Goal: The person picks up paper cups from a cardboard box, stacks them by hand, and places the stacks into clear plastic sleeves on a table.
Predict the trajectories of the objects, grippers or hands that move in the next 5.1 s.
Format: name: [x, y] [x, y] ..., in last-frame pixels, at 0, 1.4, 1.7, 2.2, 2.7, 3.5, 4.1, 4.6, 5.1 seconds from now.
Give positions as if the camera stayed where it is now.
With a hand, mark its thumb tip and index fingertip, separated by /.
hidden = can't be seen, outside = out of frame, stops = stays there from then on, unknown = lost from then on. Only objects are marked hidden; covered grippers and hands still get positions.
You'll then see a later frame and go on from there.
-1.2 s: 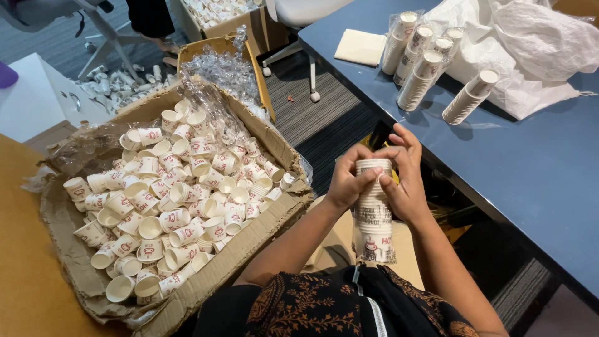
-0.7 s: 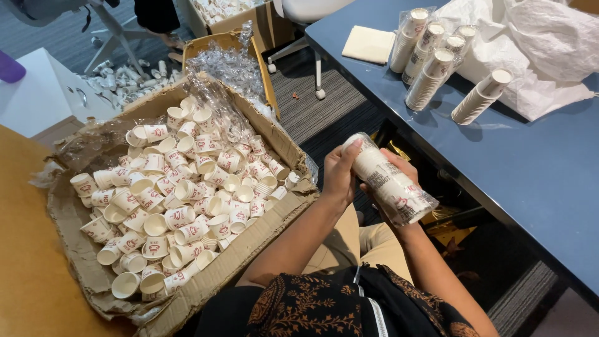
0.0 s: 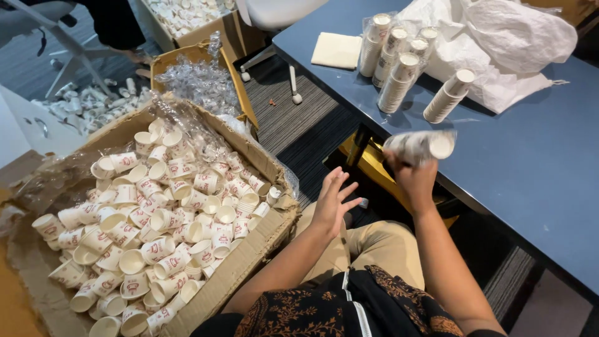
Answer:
sleeved stack of paper cups: [419, 146] [413, 96] stops
clear plastic sleeve: [61, 178] [61, 178] [68, 179] [159, 207] [313, 235] [414, 217] [479, 171] [484, 85] [462, 96]
left hand: [339, 174]/[341, 169] [96, 181]/[52, 171] [89, 175]/[81, 169] [96, 207]/[99, 196] [269, 206]/[282, 206] [359, 174]/[367, 179] [410, 147]/[412, 149] [436, 90]/[433, 90] [425, 107]/[424, 112]
right hand: [385, 152]/[397, 142] [389, 173]/[414, 146] [342, 179]/[352, 154] [224, 194]/[220, 182] [303, 202]/[300, 200] [385, 177]/[369, 174] [441, 152]/[432, 145] [466, 82]/[471, 69] [454, 115]/[453, 108]

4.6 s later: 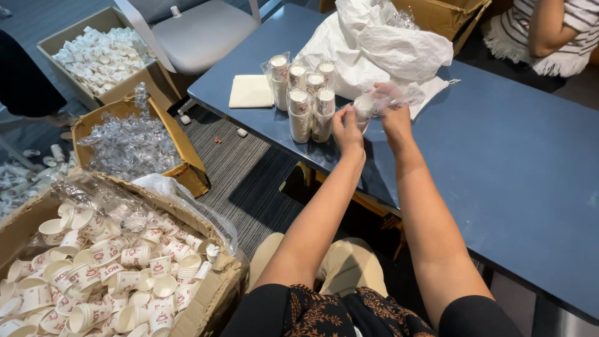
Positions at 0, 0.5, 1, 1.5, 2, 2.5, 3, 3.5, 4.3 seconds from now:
stack of white paper cups: [362, 112] [363, 124] [365, 144] [342, 215] [317, 264] [276, 291] [227, 269] [245, 243] [358, 133]
clear plastic sleeve: [388, 97] [376, 109] [366, 127] [342, 216] [330, 246] [309, 253] [259, 236] [285, 206] [369, 125]
left hand: [351, 107]/[350, 107] [348, 123]/[349, 127] [348, 148]/[350, 149] [353, 167]/[355, 166] [335, 187]/[332, 181] [311, 245]/[303, 215] [226, 202]/[234, 218] [250, 223]/[235, 209] [215, 291]/[174, 261]
right hand: [374, 96]/[375, 83] [376, 126]/[374, 119] [379, 142]/[379, 138] [367, 165]/[366, 162] [358, 192]/[340, 178] [323, 183]/[319, 192] [262, 282]/[261, 220] [295, 208]/[293, 182] [350, 142]/[376, 124]

